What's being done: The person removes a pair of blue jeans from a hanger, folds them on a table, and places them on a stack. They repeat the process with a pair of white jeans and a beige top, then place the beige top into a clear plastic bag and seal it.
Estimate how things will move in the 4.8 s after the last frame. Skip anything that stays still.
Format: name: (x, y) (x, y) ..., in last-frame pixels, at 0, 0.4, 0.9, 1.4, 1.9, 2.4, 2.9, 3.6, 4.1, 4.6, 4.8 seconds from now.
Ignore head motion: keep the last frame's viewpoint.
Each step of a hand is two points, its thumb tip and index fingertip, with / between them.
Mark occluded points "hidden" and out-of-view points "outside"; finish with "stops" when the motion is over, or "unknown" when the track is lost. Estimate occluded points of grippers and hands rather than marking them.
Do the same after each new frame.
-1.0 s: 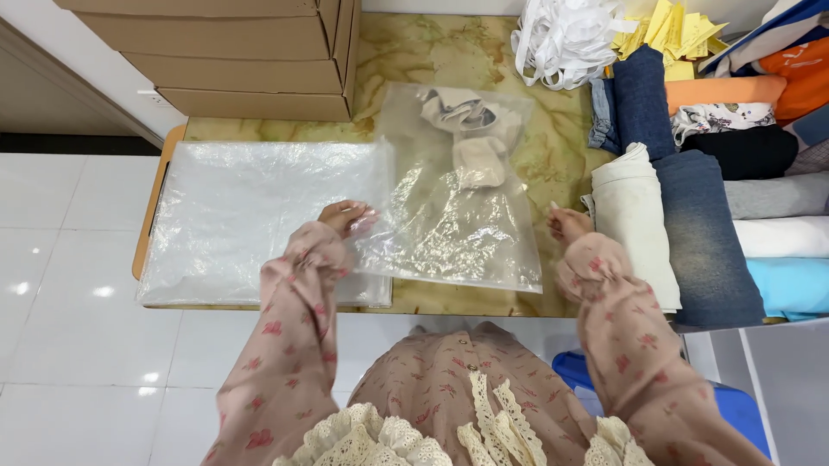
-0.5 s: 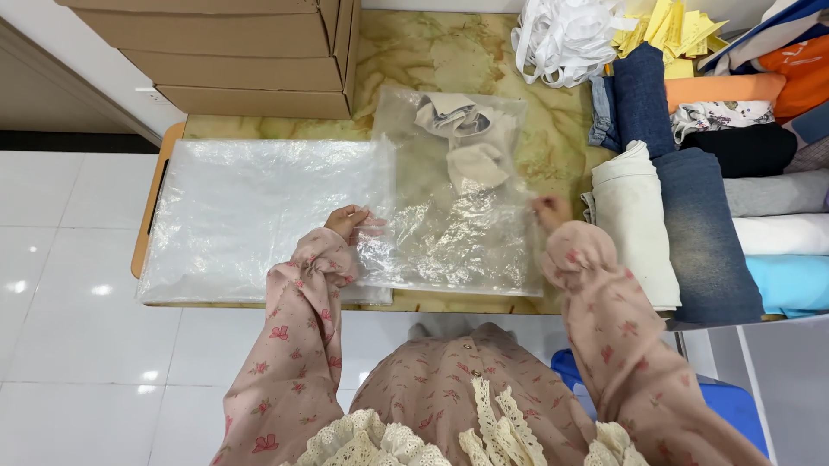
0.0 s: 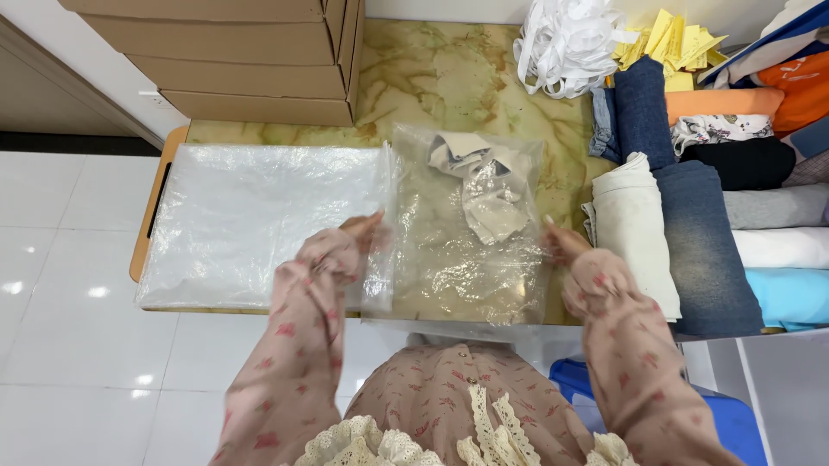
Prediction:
clear plastic bag with beige top: (464, 228) (462, 231) (462, 237) (464, 231) (467, 220) (492, 168) (489, 178) (479, 221) (461, 212) (469, 193) (459, 193)
left hand: (389, 210)/(380, 218) (394, 197)/(391, 200) (385, 202)/(386, 206) (388, 198)/(387, 202) (383, 169)/(381, 175) (399, 98)/(393, 112) (412, 182)/(410, 189) (435, 238)/(423, 223) (403, 194)/(396, 190) (408, 178)/(404, 163) (401, 169)/(394, 162)
right hand: (546, 219)/(544, 240) (528, 213)/(527, 224) (539, 208)/(537, 213) (548, 190)/(544, 199) (556, 179)/(557, 187) (609, 122)/(606, 129) (573, 182)/(575, 191) (538, 217)/(551, 217) (524, 211)/(533, 191) (528, 191)/(531, 180) (522, 192)/(526, 188)

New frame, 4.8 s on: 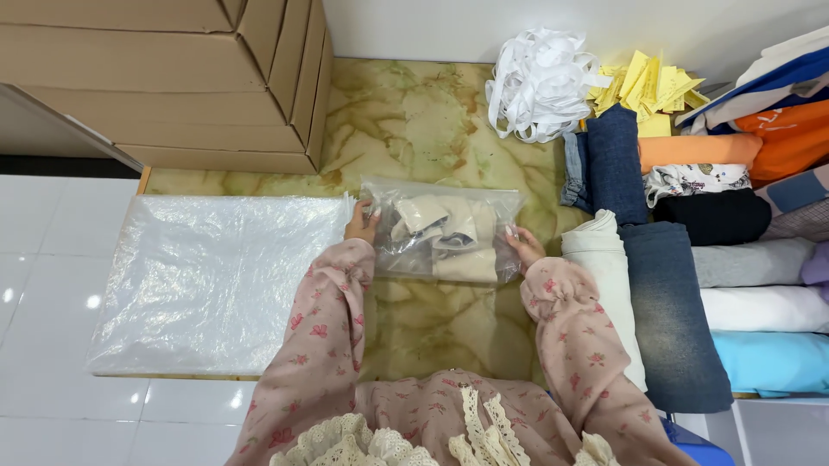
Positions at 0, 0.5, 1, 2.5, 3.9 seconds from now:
clear plastic bag with beige top: (440, 232) (443, 228) (440, 234) (441, 239) (396, 244)
left hand: (379, 210)/(373, 202) (439, 205)/(434, 187) (435, 218)/(432, 194) (402, 211)/(396, 194) (303, 244)/(303, 255)
right hand: (506, 230)/(511, 224) (449, 209)/(462, 189) (447, 223)/(459, 197) (483, 222)/(497, 201) (481, 221)/(479, 229)

